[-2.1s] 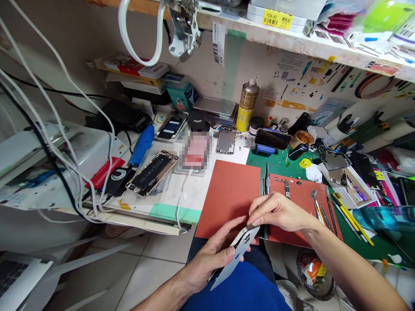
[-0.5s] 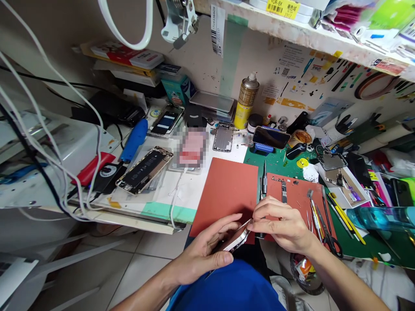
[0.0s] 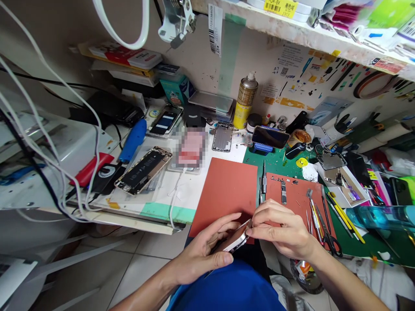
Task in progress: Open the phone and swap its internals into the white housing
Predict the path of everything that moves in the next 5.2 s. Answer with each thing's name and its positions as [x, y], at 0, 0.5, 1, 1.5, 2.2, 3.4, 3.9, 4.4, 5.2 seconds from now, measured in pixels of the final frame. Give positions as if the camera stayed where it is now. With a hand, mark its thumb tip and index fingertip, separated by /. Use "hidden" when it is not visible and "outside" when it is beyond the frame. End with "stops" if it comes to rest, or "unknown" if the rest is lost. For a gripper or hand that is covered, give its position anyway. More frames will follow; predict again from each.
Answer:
white smartphone with opening back cover: [235, 239] [234, 239] [233, 241] [234, 242] [233, 242] [217, 211] [218, 213] [220, 213] [224, 211]
thin metal pry blade: [249, 224] [251, 224] [250, 225] [252, 226] [252, 223] [235, 202] hidden hidden hidden
left hand: [231, 258]/[239, 216] [229, 260]/[237, 215] [226, 263]/[235, 216] [227, 267]/[237, 217] [222, 261]/[233, 216] [218, 210]/[212, 182] [222, 209]/[217, 188] [219, 208]/[213, 182] [203, 196]/[212, 186]
right hand: [261, 234]/[245, 238] [265, 229]/[247, 232] [266, 225]/[250, 230] [266, 233]/[248, 236] [268, 222]/[252, 227] [213, 238]/[232, 193] [221, 237]/[224, 200] [224, 238]/[224, 202] [244, 227]/[235, 205]

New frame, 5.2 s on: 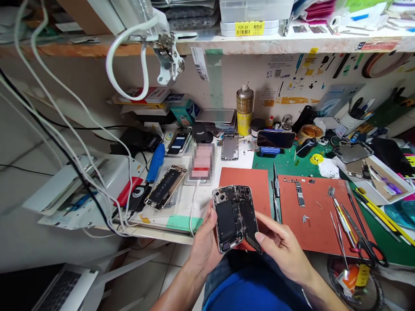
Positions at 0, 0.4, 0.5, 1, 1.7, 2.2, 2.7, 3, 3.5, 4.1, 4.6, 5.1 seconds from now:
white smartphone with opening back cover: [236, 219] [240, 218] [239, 218] [241, 219] [243, 221] [249, 231] [251, 234] [247, 237] [242, 239] [243, 234] [246, 230] [240, 226]
left hand: [215, 206]/[224, 195] [218, 205]/[226, 193] [220, 206]/[222, 194] [219, 204]/[245, 206] [223, 203]/[247, 208] [231, 213]/[247, 205] [232, 216]/[252, 212] [227, 216]/[249, 217] [219, 217]/[243, 219] [219, 216]/[240, 212] [223, 213]/[247, 213] [214, 208]/[241, 209]
right hand: [256, 234]/[246, 211] [264, 233]/[253, 213] [264, 231]/[252, 212] [264, 231]/[252, 215] [269, 228]/[262, 220] [254, 202]/[245, 186] [258, 188]/[252, 179] [272, 167]/[267, 169] [270, 168]/[263, 153] [281, 230]/[276, 230] [277, 227]/[273, 236] [276, 228]/[273, 225]

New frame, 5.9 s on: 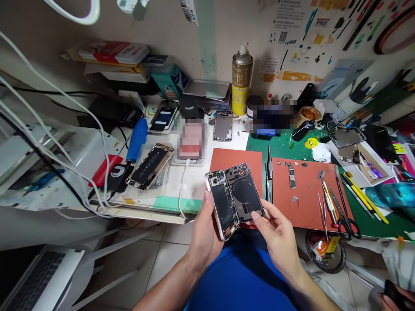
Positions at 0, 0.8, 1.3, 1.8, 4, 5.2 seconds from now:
white smartphone with opening back cover: [234, 199] [240, 198] [239, 197] [248, 197] [262, 204] [293, 209]
left hand: [211, 187]/[229, 182] [227, 198]/[211, 178] [241, 190]/[218, 175] [256, 193]/[231, 170] [196, 285]/[208, 267] [233, 147]/[234, 152]
right hand: [254, 214]/[251, 199] [253, 220]/[252, 208] [250, 224]/[248, 207] unknown

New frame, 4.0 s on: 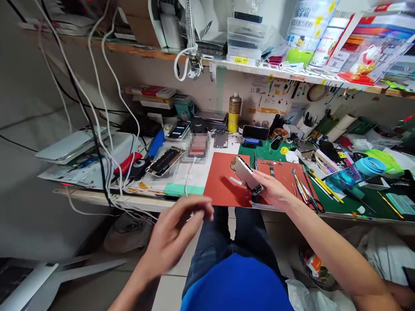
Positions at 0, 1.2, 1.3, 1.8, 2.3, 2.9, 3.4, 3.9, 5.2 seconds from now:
white smartphone with opening back cover: [247, 175] [270, 184] [268, 182] [233, 171] [226, 180] [227, 184] [228, 181] stops
left hand: [206, 206]/[212, 203] [228, 151]/[228, 156] [228, 151]/[229, 155] [220, 177]/[225, 157] [215, 191]/[220, 167] [219, 195]/[221, 171] [218, 187]/[221, 171] [217, 182]/[221, 172] [212, 189]/[220, 173]
right hand: [252, 175]/[245, 172] [278, 180]/[267, 182] [275, 179]/[264, 180] [238, 175]/[231, 169] [233, 189]/[224, 176] [237, 193]/[227, 178] [241, 183]/[236, 175] [242, 177]/[238, 174] [249, 179]/[239, 175]

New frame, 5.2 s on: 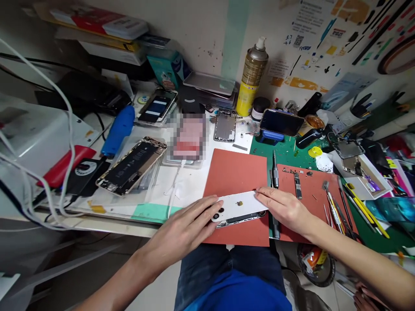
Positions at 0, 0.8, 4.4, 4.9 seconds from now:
white smartphone with opening back cover: [240, 208] [239, 208] [229, 204] [234, 204]
left hand: [212, 222]/[227, 201] [221, 224]/[232, 195] [201, 192]/[204, 183] [206, 192]/[209, 185]
right hand: [268, 200]/[254, 195] [266, 205]/[252, 198] [312, 209]/[302, 197] [282, 205]/[282, 213]

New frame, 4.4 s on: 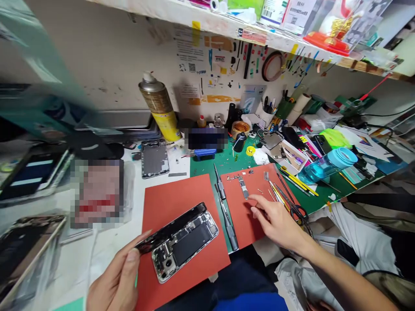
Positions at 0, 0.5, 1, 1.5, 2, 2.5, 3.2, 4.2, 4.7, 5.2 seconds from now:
white smartphone with opening back cover: [183, 243] [185, 242] [185, 241] [179, 245] [170, 251] [162, 258] [160, 260] [158, 262] [156, 263] [151, 267]
black precision screwdriver: [228, 225] [228, 225] [228, 232] [246, 223] [174, 256] [147, 257] [148, 256] [126, 269] [119, 276] [121, 273]
left hand: [136, 252]/[143, 237] [139, 251]/[149, 236] [140, 251]/[149, 235] [138, 252]/[157, 233] [137, 253]/[155, 232] [138, 254]/[155, 232] [135, 255]/[155, 232] [136, 254]/[156, 233] [137, 253]/[155, 233] [138, 257]/[149, 236]
right hand: [254, 208]/[246, 201] [233, 217]/[235, 224] [234, 242]/[235, 249] [251, 226]/[264, 209] [197, 250]/[181, 232] [172, 246]/[151, 237] [172, 246]/[152, 235] [146, 262]/[139, 254] [143, 265]/[134, 262] [142, 263]/[137, 259]

